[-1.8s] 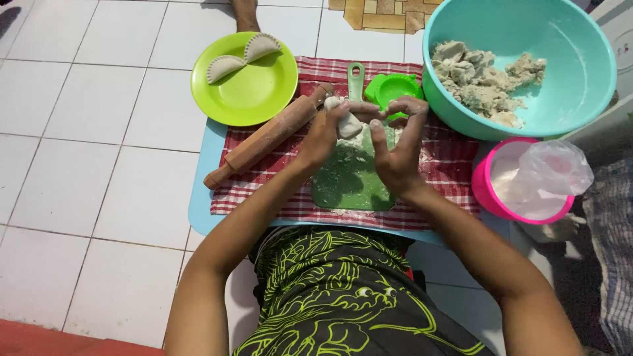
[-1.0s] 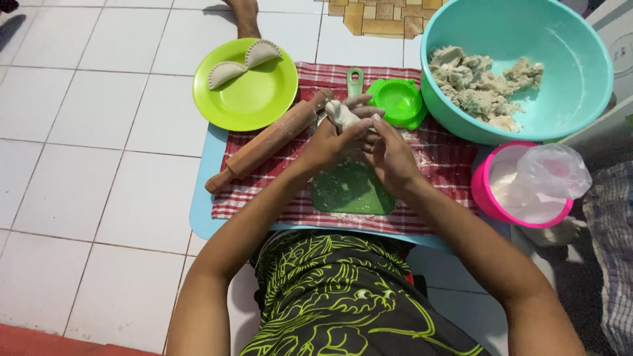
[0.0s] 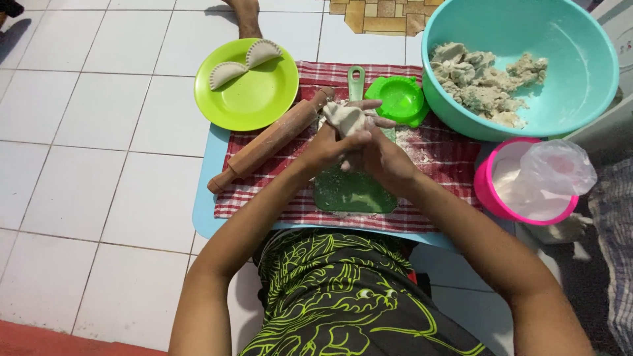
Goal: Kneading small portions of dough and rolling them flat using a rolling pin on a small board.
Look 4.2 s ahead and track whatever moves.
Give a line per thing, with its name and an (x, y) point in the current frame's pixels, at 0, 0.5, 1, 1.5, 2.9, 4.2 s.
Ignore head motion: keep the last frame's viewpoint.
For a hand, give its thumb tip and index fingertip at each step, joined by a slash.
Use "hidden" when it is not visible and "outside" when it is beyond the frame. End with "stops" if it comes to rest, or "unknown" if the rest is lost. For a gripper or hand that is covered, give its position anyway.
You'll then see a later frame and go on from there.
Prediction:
small white dough piece: (345, 119) (343, 118) (358, 123) (361, 118) (360, 122) (380, 127)
left hand: (376, 137)/(383, 97) (358, 116)/(360, 127) (369, 144)/(365, 123) (366, 143)/(364, 109) (370, 149)/(366, 95) (374, 163)/(373, 103)
right hand: (372, 117)/(343, 139) (376, 114)/(338, 143) (366, 118)/(346, 122) (347, 127)/(347, 124) (363, 126)/(365, 103) (412, 114)/(393, 79)

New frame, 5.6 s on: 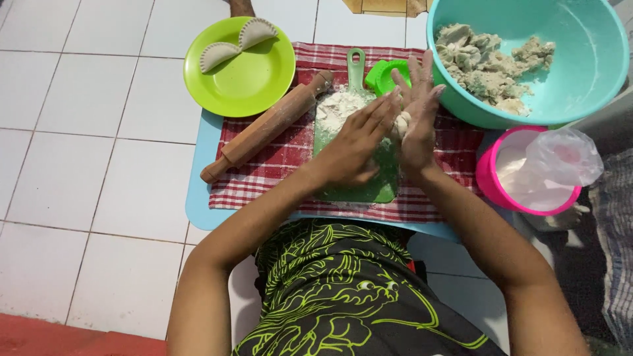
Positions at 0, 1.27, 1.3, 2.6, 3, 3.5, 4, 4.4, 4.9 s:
small white dough piece: (402, 125) (385, 112) (385, 112) (395, 119) (389, 99) (363, 122) (355, 122) stops
left hand: (373, 163)/(397, 106) (372, 108)/(378, 103) (372, 107)/(378, 102) (366, 103)/(377, 100) (364, 104)/(375, 98) (387, 139)/(376, 95) (355, 104)/(347, 121) (356, 97)/(340, 123) (354, 103)/(340, 121)
right hand: (440, 96)/(427, 52) (401, 91)/(390, 103) (402, 90)/(391, 102) (411, 81)/(385, 118) (409, 87)/(393, 79) (387, 93)/(361, 102) (382, 97)/(353, 120) (376, 104)/(347, 121) (374, 105)/(344, 123)

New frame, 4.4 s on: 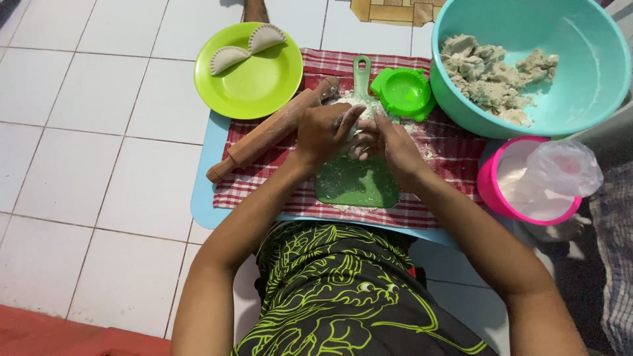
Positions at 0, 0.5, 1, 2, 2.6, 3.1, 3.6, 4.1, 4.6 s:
small white dough piece: (360, 132) (361, 131) (363, 130) (360, 133) (366, 121) (369, 114) (370, 111) (367, 119) (373, 119)
left hand: (364, 104)/(347, 129) (361, 110)/(346, 127) (362, 111)/(347, 128) (364, 111)/(348, 127) (377, 119)/(373, 103) (375, 125)/(374, 74) (375, 121)/(377, 88) (372, 118)/(379, 106) (379, 126)/(390, 97)
right hand: (381, 111)/(352, 128) (380, 112)/(350, 129) (375, 114)/(347, 130) (370, 117)/(353, 134) (374, 111)/(367, 119) (379, 102)/(377, 112) (383, 100)/(381, 112) (386, 106)/(351, 126) (386, 105)/(367, 124)

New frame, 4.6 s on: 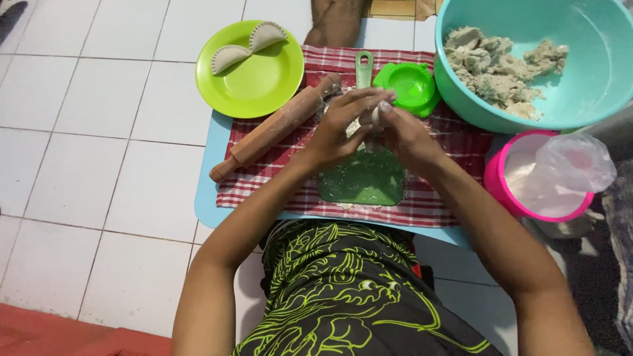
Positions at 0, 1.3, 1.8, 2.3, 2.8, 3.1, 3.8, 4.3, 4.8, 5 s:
left hand: (380, 124)/(391, 94) (385, 140)/(383, 97) (378, 124)/(385, 106) (367, 107)/(380, 121) (379, 116)/(384, 80) (382, 126)/(383, 81) (388, 137)/(388, 92) (384, 145)/(396, 93) (374, 124)/(382, 113) (372, 115)/(381, 111)
right hand: (387, 102)/(368, 121) (373, 118)/(362, 125) (371, 116)/(375, 133) (363, 118)/(359, 127) (375, 118)/(363, 117) (373, 123)/(359, 120) (359, 127)/(363, 142) (398, 105)/(384, 111) (384, 110)/(363, 137) (390, 104)/(354, 123)

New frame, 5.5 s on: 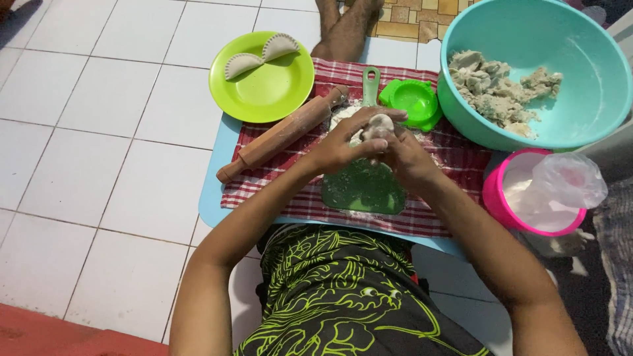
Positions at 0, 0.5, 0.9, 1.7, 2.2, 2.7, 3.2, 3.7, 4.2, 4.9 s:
left hand: (391, 143)/(407, 112) (394, 158)/(393, 97) (386, 131)/(396, 99) (385, 156)/(399, 112) (398, 167)/(394, 96) (396, 153)/(394, 119) (387, 137)/(387, 131) (396, 159)/(380, 92) (388, 149)/(388, 101) (382, 150)/(391, 118)
right hand: (381, 130)/(369, 139) (402, 104)/(360, 121) (397, 113)/(367, 131) (383, 126)/(369, 143) (380, 128)/(376, 145) (387, 130)/(369, 136) (379, 131)/(356, 148) (382, 126)/(373, 142) (383, 131)/(360, 148) (393, 129)/(359, 145)

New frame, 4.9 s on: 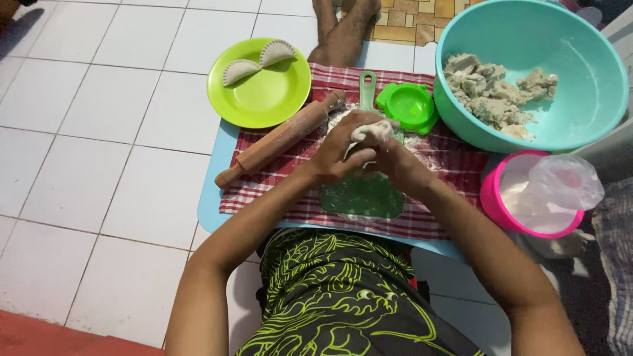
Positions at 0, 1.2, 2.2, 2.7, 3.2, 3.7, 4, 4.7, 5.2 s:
small white dough piece: (373, 133) (381, 138) (371, 145) (382, 138) (373, 152) (376, 145) (373, 146) (366, 147) (397, 141)
left hand: (379, 153)/(388, 121) (384, 156)/(395, 123) (384, 156)/(380, 110) (384, 156)/(381, 109) (381, 168)/(393, 141) (390, 158)/(387, 126) (374, 141)/(380, 139) (374, 149)/(377, 136) (392, 151)/(404, 147)
right hand: (390, 132)/(357, 148) (403, 125)/(371, 131) (370, 134)/(364, 144) (379, 127)/(370, 138) (389, 132)/(372, 148) (403, 109)/(373, 142) (402, 113)/(359, 129) (394, 114)/(353, 128) (417, 104)/(396, 124)

